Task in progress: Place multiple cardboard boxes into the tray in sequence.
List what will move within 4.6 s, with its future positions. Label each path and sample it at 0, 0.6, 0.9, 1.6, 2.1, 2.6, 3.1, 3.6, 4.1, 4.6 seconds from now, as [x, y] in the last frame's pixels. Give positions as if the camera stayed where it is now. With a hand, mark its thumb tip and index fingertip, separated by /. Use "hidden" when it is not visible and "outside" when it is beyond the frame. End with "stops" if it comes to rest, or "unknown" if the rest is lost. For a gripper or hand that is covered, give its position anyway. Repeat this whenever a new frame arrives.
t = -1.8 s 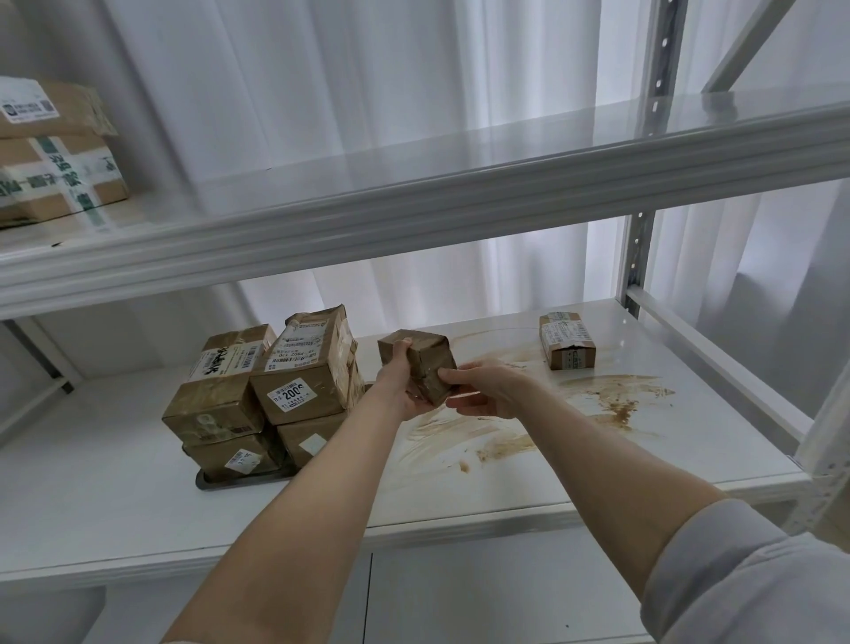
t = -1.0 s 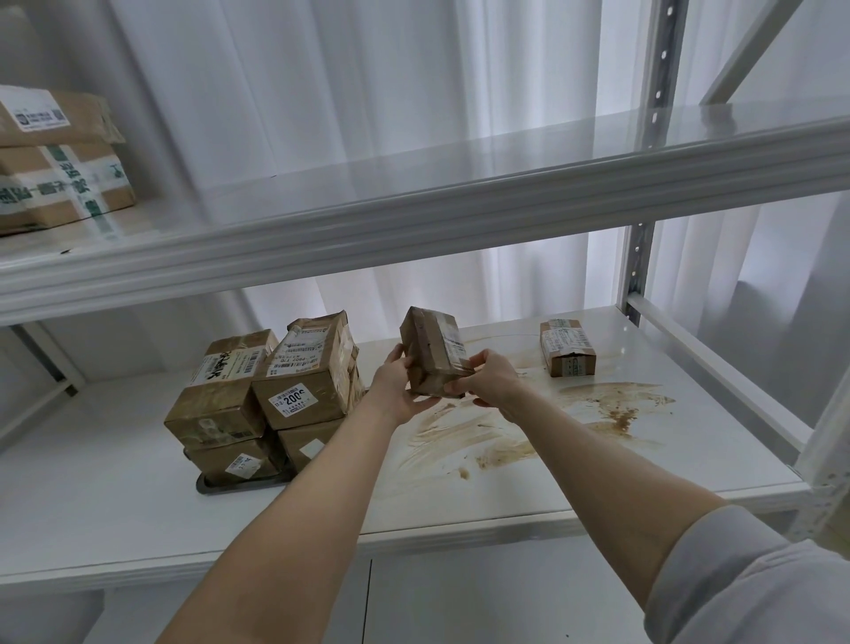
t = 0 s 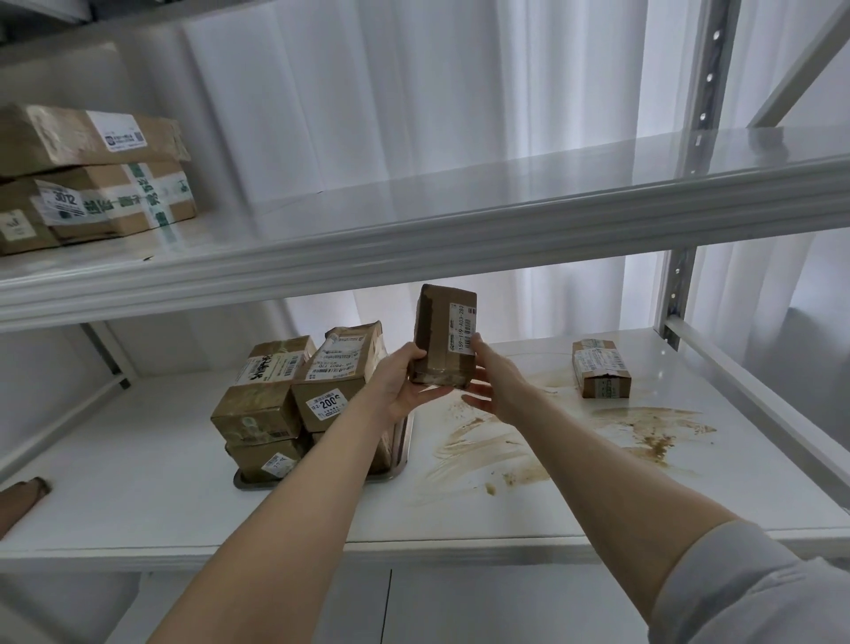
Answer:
small brown taped cardboard box: [445, 336] [337, 322] [281, 330] [276, 340] [266, 354] stops
small cardboard box with white labels and green-printed tape: [600, 368] [600, 368] [600, 368] [600, 368] [600, 368] [600, 368] [600, 368] [600, 368] [546, 388] [529, 380]
left hand: [429, 354]/[439, 352] [308, 300]/[336, 316] [262, 312]/[269, 321] [292, 354]/[248, 340] [324, 316]/[321, 300] [491, 344]/[489, 370] [563, 380]/[553, 366] [552, 391]/[540, 376] [523, 387]/[510, 375] [483, 372]/[479, 361]
right hand: [470, 336]/[455, 361] [363, 311]/[355, 333] [310, 324]/[307, 338] [334, 343]/[346, 331] [368, 331]/[388, 318] [521, 367]/[531, 359] [586, 377]/[625, 360] [568, 372]/[614, 354] [546, 399]/[569, 375] [530, 396]/[527, 393]

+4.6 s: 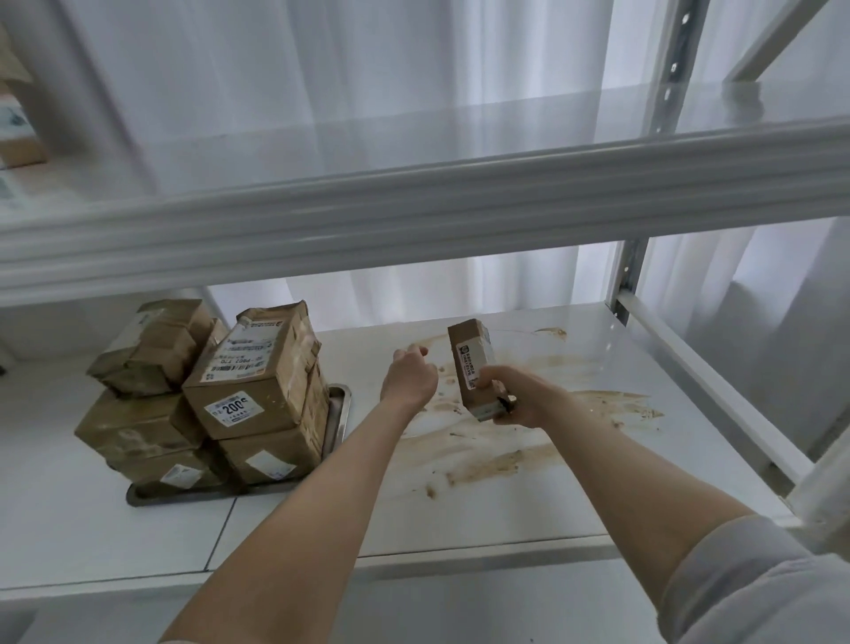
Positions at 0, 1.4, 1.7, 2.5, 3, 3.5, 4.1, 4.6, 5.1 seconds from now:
small cardboard box with white labels and green-printed tape: [475, 368] [448, 367] [446, 356] [447, 355] [443, 362] [441, 365] [443, 366] [437, 354] [413, 329]
left hand: [424, 361]/[420, 346] [436, 371]/[423, 336] [430, 362]/[420, 344] [468, 372]/[435, 352] [446, 364]/[439, 371] [419, 362]/[444, 376] [417, 368]/[427, 349] [405, 369]/[424, 355] [418, 323]/[411, 334]
right hand: [475, 388]/[472, 383] [467, 382]/[477, 366] [461, 361]/[471, 350] [487, 349]/[463, 340] [485, 347]/[486, 352] [467, 345]/[460, 380] [471, 379]/[469, 365] [466, 364]/[461, 375] [439, 323]/[428, 331]

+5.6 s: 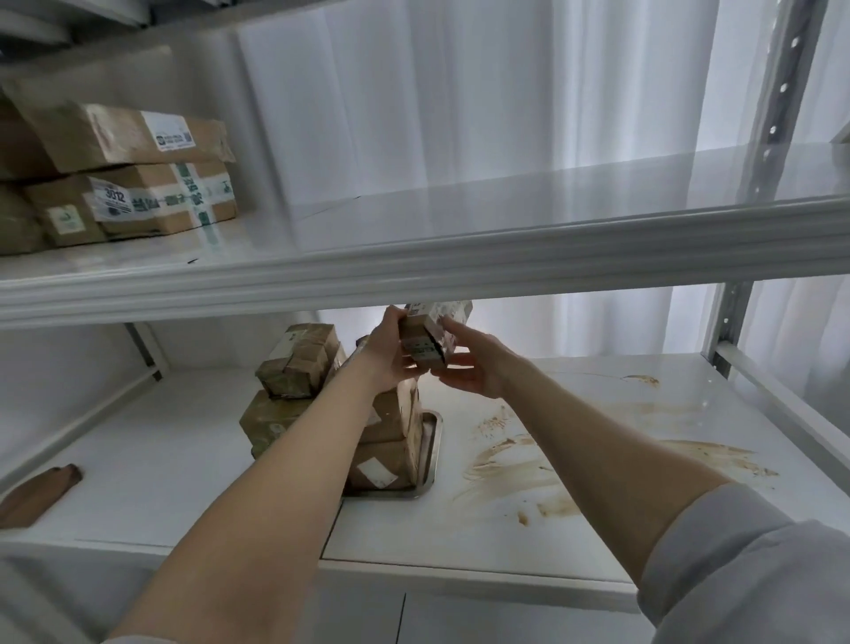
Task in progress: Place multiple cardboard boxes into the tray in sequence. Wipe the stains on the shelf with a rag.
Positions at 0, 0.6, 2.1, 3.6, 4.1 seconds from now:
small cardboard box with white labels and green-printed tape: [433, 332] [362, 340] [370, 342] stops
brown rag: [37, 495] [37, 495] [37, 495] [52, 489] [104, 472]
left hand: [411, 314]/[435, 329] [339, 317]/[340, 333] [330, 437]/[336, 433] [28, 495]/[19, 493] [105, 474]/[106, 472]
right hand: [438, 318]/[437, 346] [377, 331]/[378, 339] [384, 430]/[389, 431] [40, 475]/[92, 465] [98, 466]/[106, 474]

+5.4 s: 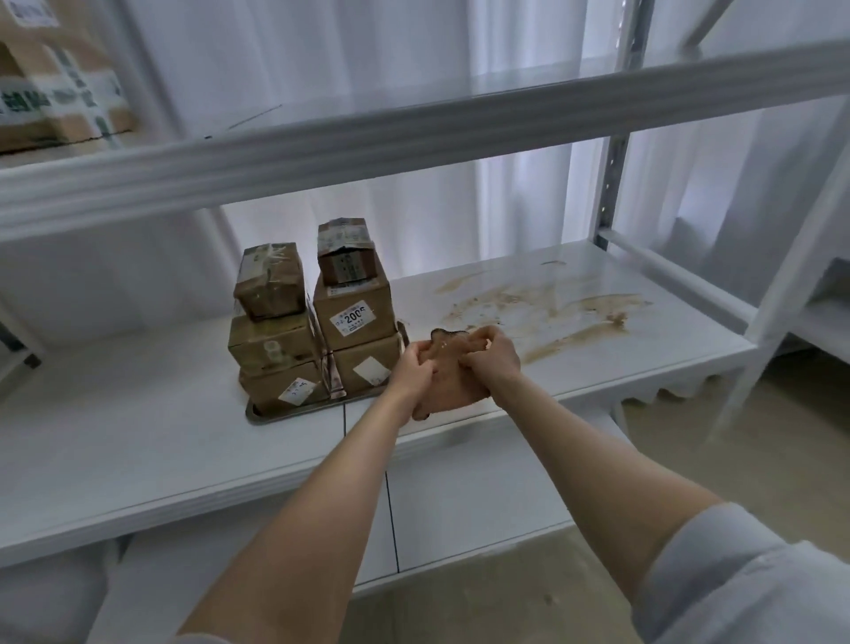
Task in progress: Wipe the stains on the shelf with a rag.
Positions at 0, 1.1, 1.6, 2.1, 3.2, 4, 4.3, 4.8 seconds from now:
brown rag: [450, 372] [521, 335] [537, 331] [477, 336] [509, 323] [448, 360] [504, 349] [669, 315]
left hand: [434, 362]/[432, 345] [462, 338]/[465, 333] [436, 355]/[428, 351] [420, 350]/[417, 347] [407, 370]/[406, 362] [397, 355]/[393, 353] [449, 341]/[445, 335] [553, 328]/[545, 319]
right hand: [468, 361]/[468, 341] [503, 368]/[501, 344] [507, 366]/[480, 349] [448, 375]/[425, 362] [487, 357]/[465, 343] [428, 407]/[406, 409] [485, 391]/[476, 389] [622, 344]/[627, 332]

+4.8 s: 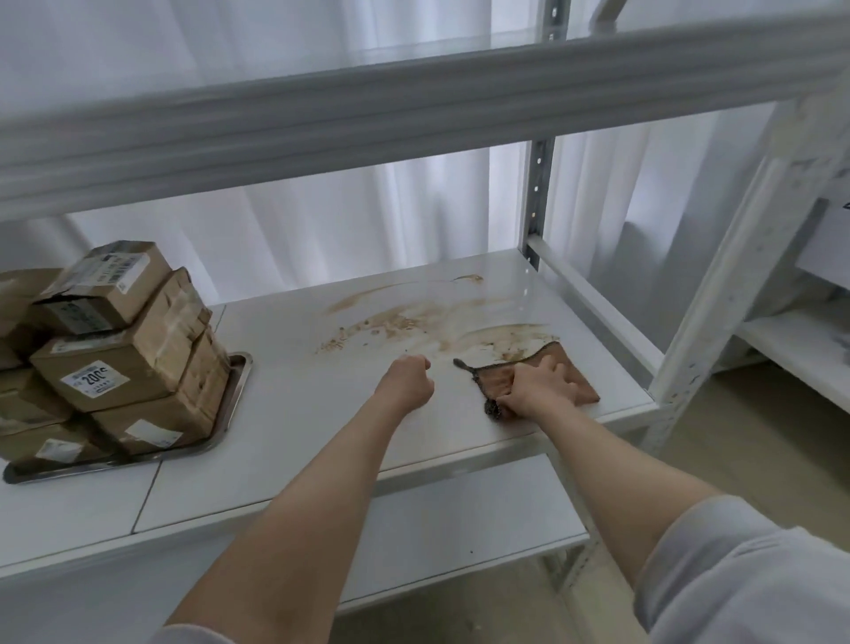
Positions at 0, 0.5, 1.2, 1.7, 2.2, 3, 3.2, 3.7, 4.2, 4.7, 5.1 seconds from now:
brown rag: [534, 380] [479, 371] [556, 348] [505, 342] [513, 338] [529, 347] [438, 357] [421, 371] [391, 373] [324, 415] [356, 394]
left hand: [422, 375]/[422, 359] [430, 362]/[431, 351] [449, 354]/[453, 343] [453, 342]/[452, 328] [426, 357]/[426, 340] [381, 374]/[381, 352] [349, 386]/[349, 364] [350, 381]/[344, 365] [285, 414]/[284, 398] [250, 417]/[253, 403] [231, 442]/[232, 422]
right hand: [505, 395]/[519, 378] [451, 399]/[436, 376] [515, 355]/[532, 336] [487, 358]/[485, 346] [493, 344]/[489, 331] [492, 351]/[510, 335] [408, 375]/[415, 349] [399, 393]/[403, 366] [366, 394]/[365, 368] [324, 420]/[302, 422] [340, 410]/[327, 399]

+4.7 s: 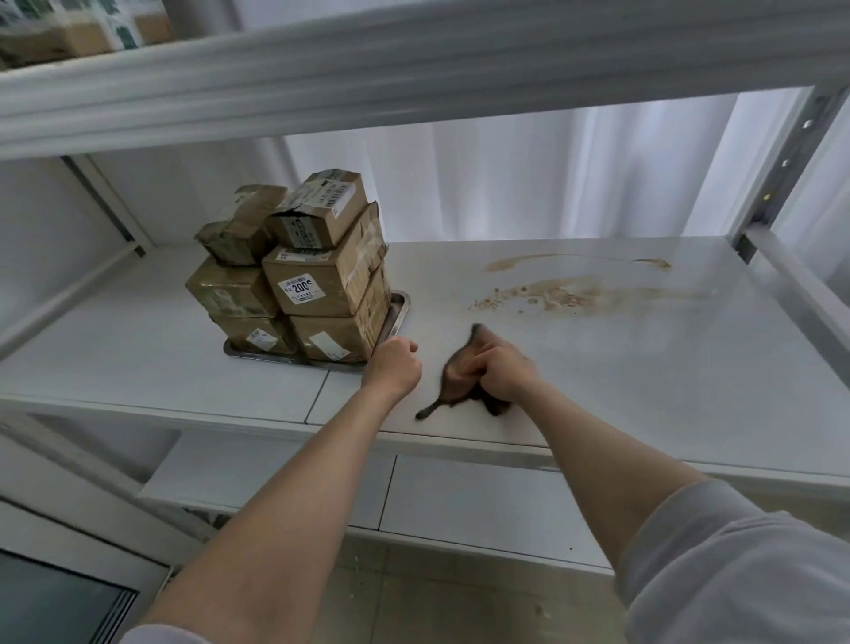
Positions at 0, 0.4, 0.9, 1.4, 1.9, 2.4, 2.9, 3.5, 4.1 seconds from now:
brown rag: [473, 372] [507, 360] [424, 434] [547, 351] [461, 339] [466, 317] [724, 339] [665, 330] [749, 315]
left hand: [409, 355]/[411, 342] [390, 372]/[391, 354] [419, 359]/[422, 344] [481, 328]/[484, 314] [434, 314]/[434, 310] [445, 299]/[445, 297] [570, 310]/[570, 304] [655, 312]/[650, 309] [641, 310]/[639, 310]
right hand: [473, 376]/[451, 373] [489, 372]/[475, 356] [441, 419]/[424, 425] [564, 332]/[577, 319] [433, 361]/[426, 338] [440, 338]/[431, 320] [723, 355]/[713, 336] [645, 346]/[635, 326] [734, 332]/[729, 310]

